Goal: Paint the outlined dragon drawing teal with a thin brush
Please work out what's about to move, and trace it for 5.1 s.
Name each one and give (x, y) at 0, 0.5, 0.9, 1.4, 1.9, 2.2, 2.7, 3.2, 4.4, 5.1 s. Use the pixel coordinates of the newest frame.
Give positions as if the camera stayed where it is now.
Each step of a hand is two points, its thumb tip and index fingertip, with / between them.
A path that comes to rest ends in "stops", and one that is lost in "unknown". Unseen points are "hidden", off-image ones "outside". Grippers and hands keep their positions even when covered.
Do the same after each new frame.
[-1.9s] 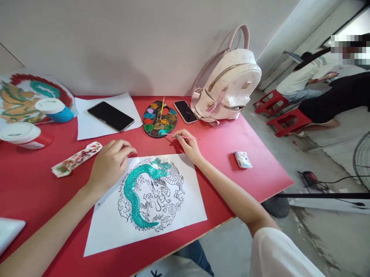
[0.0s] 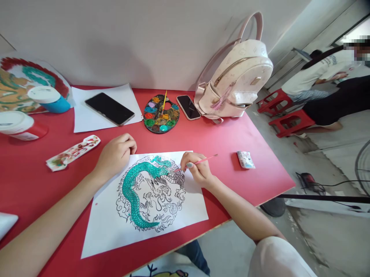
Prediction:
right hand: (187, 162)/(182, 173) (185, 162)/(182, 174) (184, 163)/(180, 175) (184, 162)/(181, 175) (184, 163)/(180, 174) (185, 161)/(180, 174) (184, 162)/(179, 173) (183, 160)/(178, 172) (183, 160)/(176, 170) (180, 162)/(174, 171)

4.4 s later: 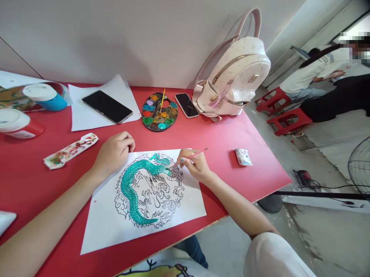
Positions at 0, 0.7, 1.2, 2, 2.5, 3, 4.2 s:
right hand: (181, 158)/(175, 168) (179, 159)/(173, 169) (181, 157)/(175, 168) (181, 157)/(179, 171) (181, 160)/(176, 173) (179, 165)/(171, 174) (181, 162)/(175, 174)

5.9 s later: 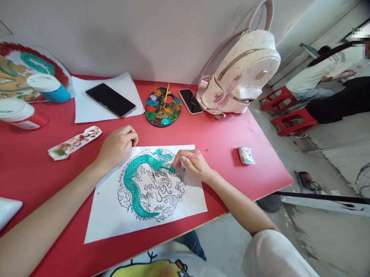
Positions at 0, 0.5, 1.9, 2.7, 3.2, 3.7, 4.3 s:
thin pink paintbrush: (187, 158) (194, 154) (188, 156) (197, 138) (185, 135) (186, 135) (180, 156)
right hand: (182, 157)/(175, 170) (185, 153)/(178, 168) (183, 154)/(178, 168) (194, 134)/(190, 137) (186, 138)/(176, 134) (187, 137)/(177, 135) (182, 149)/(175, 158)

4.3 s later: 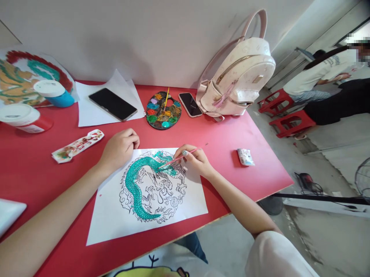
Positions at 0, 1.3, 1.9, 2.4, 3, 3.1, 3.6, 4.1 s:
thin pink paintbrush: (181, 158) (184, 160) (191, 157) (191, 158) (188, 159) (191, 157) stops
right hand: (182, 151)/(176, 160) (181, 158)/(175, 169) (185, 154)/(179, 167) (185, 155)/(180, 168) (184, 156)/(178, 169) (184, 155)/(178, 168) stops

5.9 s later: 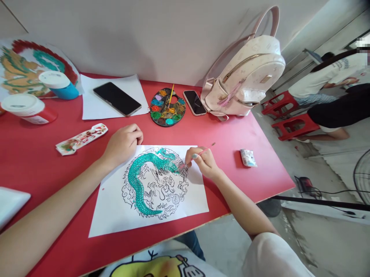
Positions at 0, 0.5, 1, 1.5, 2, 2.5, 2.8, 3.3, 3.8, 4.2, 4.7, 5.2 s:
right hand: (193, 153)/(188, 168) (193, 152)/(187, 167) (193, 153)/(187, 167) (194, 152)/(189, 167) (195, 151)/(190, 168) (195, 150)/(191, 167) (194, 149)/(191, 166) (197, 147)/(192, 164) (196, 145)/(193, 162) stops

